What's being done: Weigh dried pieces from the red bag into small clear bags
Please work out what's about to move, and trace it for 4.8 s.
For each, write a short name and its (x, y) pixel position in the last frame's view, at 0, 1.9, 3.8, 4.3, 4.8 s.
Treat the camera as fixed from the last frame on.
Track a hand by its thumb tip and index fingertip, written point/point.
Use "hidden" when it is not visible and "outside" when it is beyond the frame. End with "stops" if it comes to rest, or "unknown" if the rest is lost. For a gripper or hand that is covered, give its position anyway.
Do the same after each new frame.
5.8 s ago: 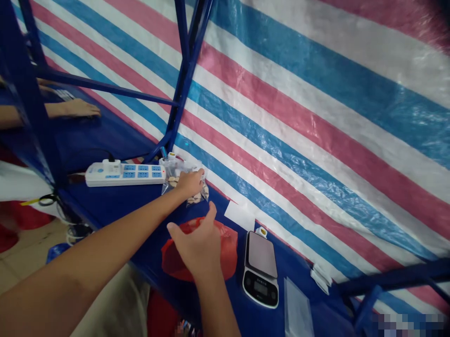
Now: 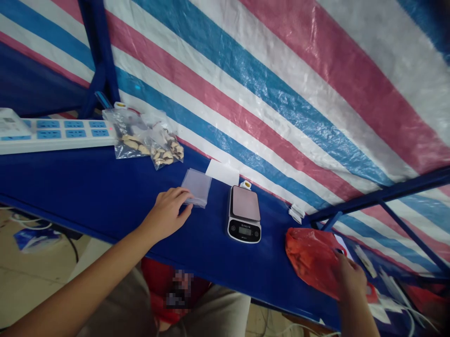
red plastic bag: (316, 260) (314, 252) (311, 247) (312, 250) (314, 253)
left hand: (191, 203)/(194, 199) (191, 204)/(194, 201) (190, 203)/(194, 200) (190, 202)/(194, 198) (162, 134)/(148, 127)
right hand: (333, 248)/(341, 252) (311, 241)/(316, 239) (310, 245)/(325, 252) unknown

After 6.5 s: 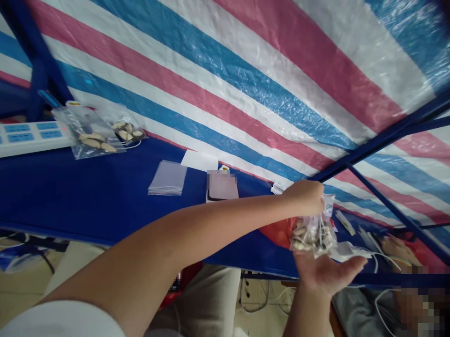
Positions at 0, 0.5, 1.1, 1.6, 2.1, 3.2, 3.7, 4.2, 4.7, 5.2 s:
clear zip bag: (319, 229) (316, 224) (320, 231) (334, 225) hidden (296, 219) (300, 222) (297, 216) (293, 213) (297, 211)
clear zip bag: (307, 231) (313, 228) (326, 227) (337, 227) hidden (297, 220) (302, 224) (298, 218) (294, 214) (299, 212)
left hand: (322, 204)/(319, 206) (317, 212)/(319, 192) (292, 224)/(293, 214) (300, 209)/(288, 213) (300, 203)/(294, 204) (295, 216)/(285, 212) (290, 204)/(284, 206) (288, 200)/(280, 201) (286, 197)/(277, 199) (284, 196)/(278, 199)
right hand: (355, 250)/(321, 216) (323, 227)/(318, 220) (324, 234)/(320, 225) (345, 233)/(341, 227) unknown

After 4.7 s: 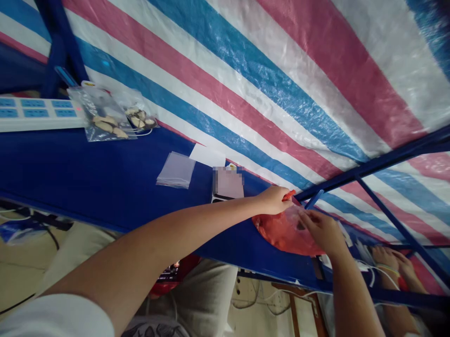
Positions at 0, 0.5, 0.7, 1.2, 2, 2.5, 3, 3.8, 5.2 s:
red plastic bag: (285, 232) (285, 233) (285, 233) (282, 233) (297, 238) (295, 235) (292, 235) (288, 227) (288, 227)
clear zip bag: (297, 219) (301, 218) (302, 218) (295, 219) (319, 216) (330, 220) (289, 220) (208, 220) (185, 220)
clear zip bag: (299, 220) (303, 219) (304, 219) (297, 221) (320, 217) (333, 221) (297, 219) (240, 215) (246, 195)
left hand: (293, 203)/(284, 204) (292, 202)/(285, 204) (293, 204)/(286, 205) (295, 204)/(284, 203) (288, 204)/(288, 197) (291, 222)/(296, 211) (293, 210)/(297, 203) (204, 209)/(202, 208) (177, 198)/(177, 188)
right hand: (301, 213)/(300, 218) (308, 211)/(307, 211) (310, 209)/(310, 204) (297, 213)/(297, 213) (337, 209)/(338, 209) (359, 216)/(361, 216) unknown

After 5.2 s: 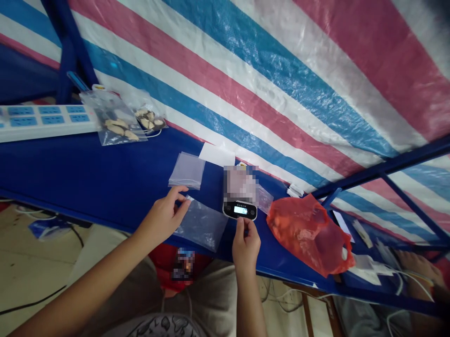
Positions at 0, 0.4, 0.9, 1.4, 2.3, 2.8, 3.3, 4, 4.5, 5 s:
clear zip bag: (200, 224) (192, 202) (189, 160) (185, 160) stops
clear zip bag: (259, 196) (259, 196) (259, 196) (237, 183) (181, 222) (198, 205) (198, 162) stops
bunch of clear bags of dried slices: (122, 118) (122, 118) (122, 118) (122, 118) (122, 118) (122, 118) (122, 118) (122, 118) (122, 118) (132, 125)
left hand: (191, 200)/(190, 190) (185, 175)/(183, 167) (176, 154)/(172, 145) (202, 182)/(200, 181) (177, 203)/(176, 196) (188, 178)/(185, 171) (185, 154)/(183, 146) (166, 143)/(155, 145) (131, 117)/(120, 124) (146, 106)/(129, 98)
right hand: (241, 219)/(237, 222) (244, 221)/(239, 224) (258, 214)/(255, 216) (243, 185)/(243, 193) (170, 242)/(197, 212) (254, 237)/(245, 231) (247, 237)/(242, 233) (251, 235)/(250, 237) (254, 233)/(265, 257) (251, 234)/(260, 255)

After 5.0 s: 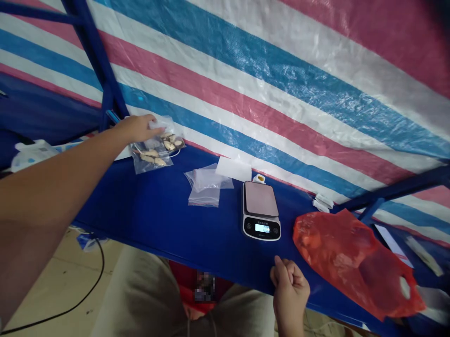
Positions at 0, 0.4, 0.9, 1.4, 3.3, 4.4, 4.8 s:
bunch of clear bags of dried slices: (155, 148) (170, 136) (316, 282) (329, 294) (306, 231) (333, 292) (347, 300)
left hand: (167, 129)/(153, 124) (194, 118)/(184, 118) (364, 272)/(345, 258) (389, 264)/(377, 258) unknown
right hand: (276, 257)/(290, 284) (277, 257)/(286, 282) (350, 291)/(332, 264) (357, 304)/(342, 263) (325, 251)/(309, 224) (351, 309)/(338, 299) (364, 326)/(352, 299)

